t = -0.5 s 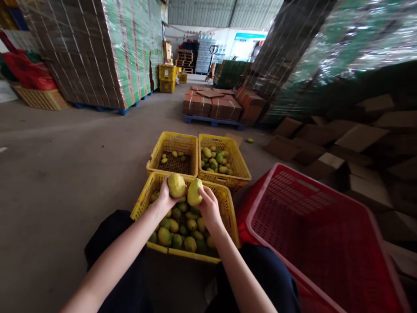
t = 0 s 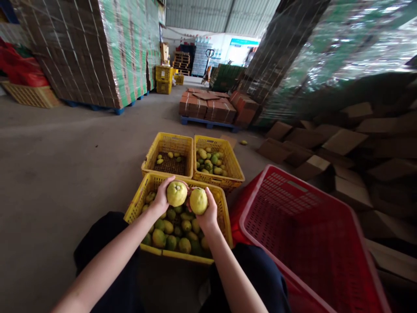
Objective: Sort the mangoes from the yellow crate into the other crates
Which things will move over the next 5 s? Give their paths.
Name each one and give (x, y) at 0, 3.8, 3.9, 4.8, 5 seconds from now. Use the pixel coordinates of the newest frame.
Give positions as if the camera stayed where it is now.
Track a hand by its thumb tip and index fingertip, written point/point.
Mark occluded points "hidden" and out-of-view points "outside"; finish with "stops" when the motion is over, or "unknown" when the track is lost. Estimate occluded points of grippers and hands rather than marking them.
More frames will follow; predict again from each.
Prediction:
round yellow mango: (177, 193) (182, 237) (186, 230) hidden hidden
left hand: (175, 177)/(181, 181) (184, 225)/(186, 233) (189, 217)/(191, 225) (152, 219)/(150, 212) (152, 217)/(150, 208)
right hand: (204, 187)/(193, 190) (206, 262)/(204, 256) (205, 262)/(205, 257) (202, 255)/(201, 247) (195, 246)/(195, 239)

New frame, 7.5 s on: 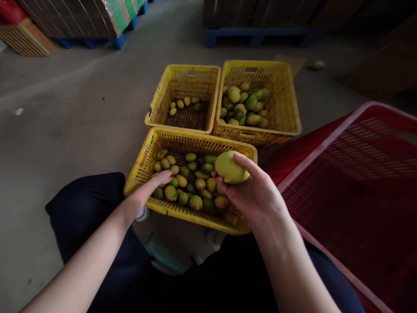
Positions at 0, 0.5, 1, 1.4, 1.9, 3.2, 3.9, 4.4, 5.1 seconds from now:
large yellow-green mango: (232, 167) (241, 177) (245, 180) (226, 162) (215, 166) (210, 157) (208, 173) (202, 181) (202, 166)
small green mango: hidden hidden hidden (176, 165) (189, 157) (184, 145) (177, 160) (165, 172) (171, 154)
right hand: (231, 153)/(228, 155) (243, 162)/(241, 162) (245, 166)/(246, 166) (221, 150)/(220, 152) (214, 167)/(220, 151) (222, 158)/(224, 149) (218, 148)/(204, 158) (216, 144)/(195, 164) (209, 148)/(203, 153)

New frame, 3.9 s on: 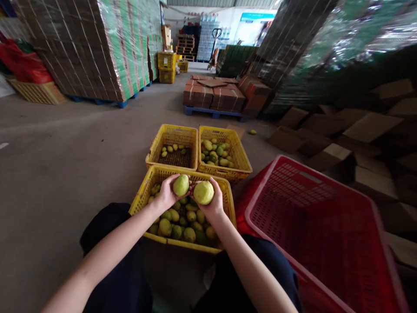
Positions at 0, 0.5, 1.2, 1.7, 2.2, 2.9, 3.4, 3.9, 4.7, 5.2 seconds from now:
large yellow-green mango: (203, 192) (201, 197) (197, 190) (199, 190) (204, 183) (204, 179) (208, 184) (203, 184) (205, 181) (200, 178)
small green mango: (181, 185) (177, 191) (176, 182) (175, 182) (178, 180) (184, 176) (187, 176) (186, 179) (185, 176) (182, 175)
left hand: (180, 174)/(188, 177) (181, 174)/(185, 186) (173, 171)/(175, 173) (170, 171)/(176, 171) (174, 170)/(182, 175) (192, 177)/(185, 168) (196, 186)/(189, 170) (193, 187)/(190, 170) (185, 182)/(183, 167) (177, 173)/(179, 172)
right hand: (208, 176)/(200, 182) (206, 174)/(196, 185) (201, 178)/(197, 181) (205, 179)/(202, 181) (209, 178)/(204, 177) (208, 171)/(201, 174) (200, 190)/(212, 175) (203, 189)/(205, 172) (200, 192)/(212, 176) (206, 185)/(206, 175)

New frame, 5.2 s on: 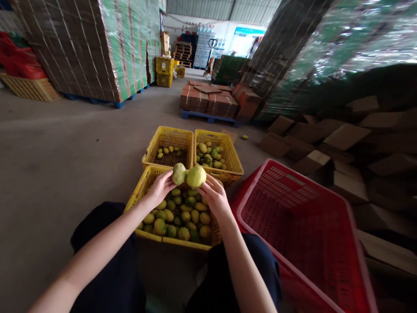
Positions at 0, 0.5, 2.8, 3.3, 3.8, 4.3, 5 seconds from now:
large yellow-green mango: (196, 177) (192, 190) (209, 192) (186, 213) (211, 171) (226, 157) (226, 157)
small green mango: (179, 174) (175, 186) (167, 149) hidden hidden hidden hidden
left hand: (174, 171)/(177, 171) (175, 172)/(176, 179) (154, 157)/(158, 158) unknown
right hand: (202, 183)/(202, 174) (185, 193)/(191, 186) (213, 186)/(208, 186) (185, 200)/(181, 206) (217, 172)/(210, 174) (212, 189)/(210, 185) (220, 187)/(217, 186)

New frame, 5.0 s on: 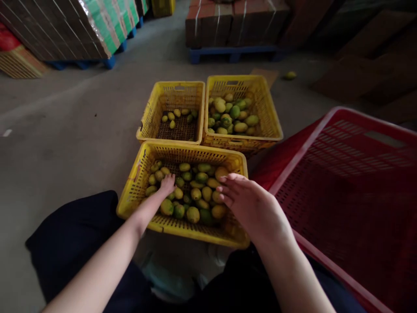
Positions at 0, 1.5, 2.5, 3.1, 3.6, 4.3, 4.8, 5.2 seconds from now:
bumpy green mango: hidden (253, 193) (261, 181) (265, 182) (252, 164) (218, 186) (204, 176) (206, 180)
right hand: (235, 178)/(231, 175) (257, 172)/(241, 169) (269, 167)/(255, 164) (272, 172)/(263, 165) (263, 151)/(252, 149) (224, 175)/(216, 174) (193, 183)/(207, 159) (192, 186)/(212, 162)

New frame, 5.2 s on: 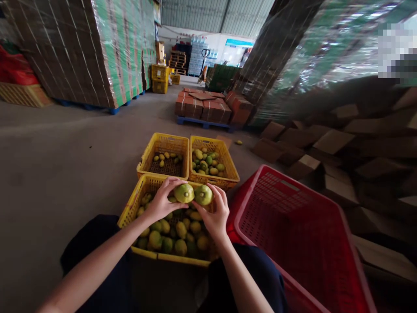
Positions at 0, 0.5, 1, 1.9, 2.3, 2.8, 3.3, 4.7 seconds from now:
bumpy green mango: (203, 195) (203, 193) (187, 187) (163, 190) (169, 198) stops
oblong yellow mango: (184, 193) (179, 192) (173, 194) (187, 206) (187, 202) (184, 202) (183, 201) hidden
left hand: (190, 206)/(188, 184) (173, 181)/(182, 184) (169, 177)/(178, 181) (160, 177)/(166, 183) (167, 182)/(176, 193) (166, 183)/(168, 191) (164, 181)/(170, 189) (169, 183)/(172, 184)
right hand: (195, 199)/(206, 185) (204, 194)/(206, 187) (188, 189)/(188, 178) (183, 209)/(190, 192) (182, 205)/(189, 191) (179, 205)/(187, 191) (179, 205)/(186, 191) unknown

